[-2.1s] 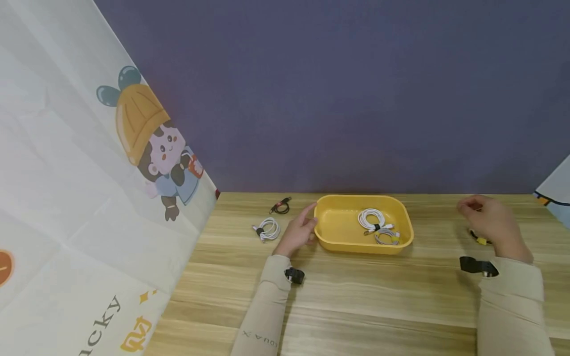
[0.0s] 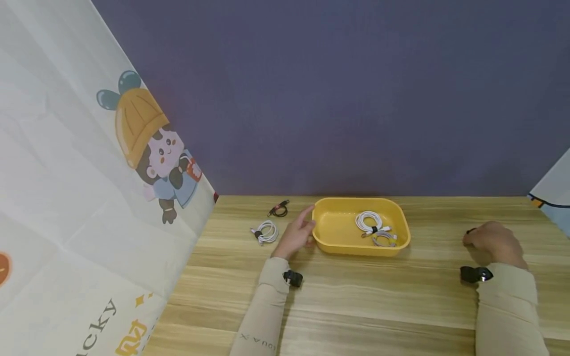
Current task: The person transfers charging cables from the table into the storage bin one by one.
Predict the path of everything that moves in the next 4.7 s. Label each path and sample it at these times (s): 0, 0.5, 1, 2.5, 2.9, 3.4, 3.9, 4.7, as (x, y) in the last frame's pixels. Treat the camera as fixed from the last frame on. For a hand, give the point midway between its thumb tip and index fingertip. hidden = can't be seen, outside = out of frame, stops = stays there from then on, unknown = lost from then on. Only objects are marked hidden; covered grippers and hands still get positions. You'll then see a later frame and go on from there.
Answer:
black coiled cable with yellow tie: (474, 233) (473, 232) (471, 230) (447, 214) (441, 212) (433, 208) (426, 208) (415, 208)

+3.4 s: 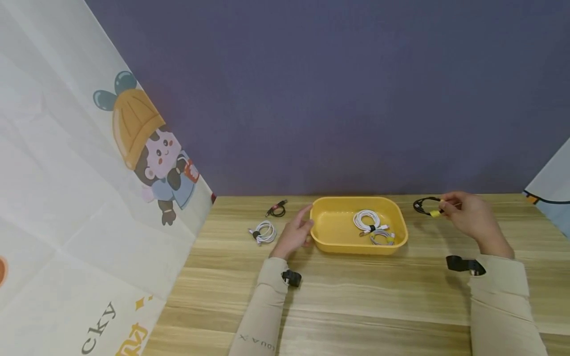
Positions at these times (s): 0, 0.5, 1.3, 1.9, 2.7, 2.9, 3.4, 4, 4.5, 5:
black coiled cable with yellow tie: (429, 206) (423, 205) (412, 206) (401, 207) (391, 210) (386, 212) (374, 217) (366, 223) (359, 230) (356, 235)
right hand: (444, 200) (437, 199) (427, 200) (415, 203) (404, 206) (400, 208) (387, 212) (377, 218) (369, 224) (365, 230)

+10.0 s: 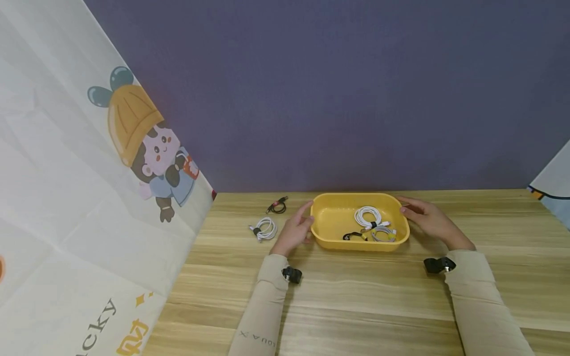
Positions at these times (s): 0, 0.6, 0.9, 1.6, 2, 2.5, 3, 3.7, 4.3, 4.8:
left hand: (316, 210) (316, 210) (316, 210) (286, 211) (261, 221) (255, 232) (256, 235) (257, 234) (263, 230) (267, 225)

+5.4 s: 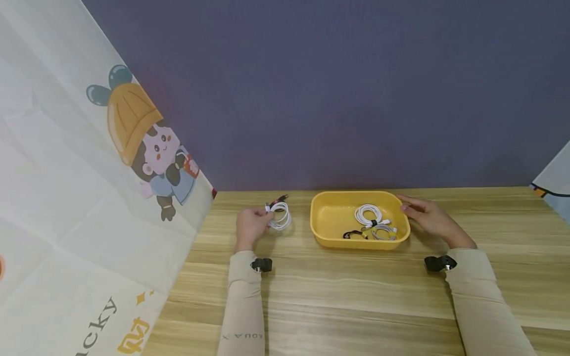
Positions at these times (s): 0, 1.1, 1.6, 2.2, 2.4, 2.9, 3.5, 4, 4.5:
white coiled cable with black tie: (279, 216) (287, 211) (290, 210) (295, 208) (297, 208) (303, 208) (310, 209) (318, 210) (323, 212)
left hand: (272, 217) (280, 213) (284, 211) (287, 210) (289, 210) (297, 210) (303, 210) (311, 211) (317, 212)

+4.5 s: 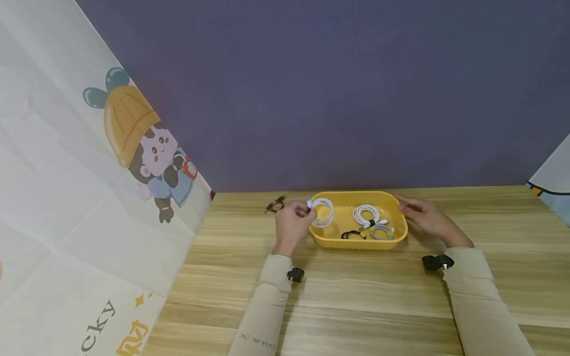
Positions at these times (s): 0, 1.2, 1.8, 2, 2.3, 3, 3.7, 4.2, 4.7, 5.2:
white coiled cable with black tie: (321, 213) (330, 221) (332, 224) (332, 224) (331, 226) (331, 225) (332, 227) (334, 230) stops
left hand: (315, 212) (324, 218) (327, 222) (327, 223) (327, 223) (327, 224) (330, 226) stops

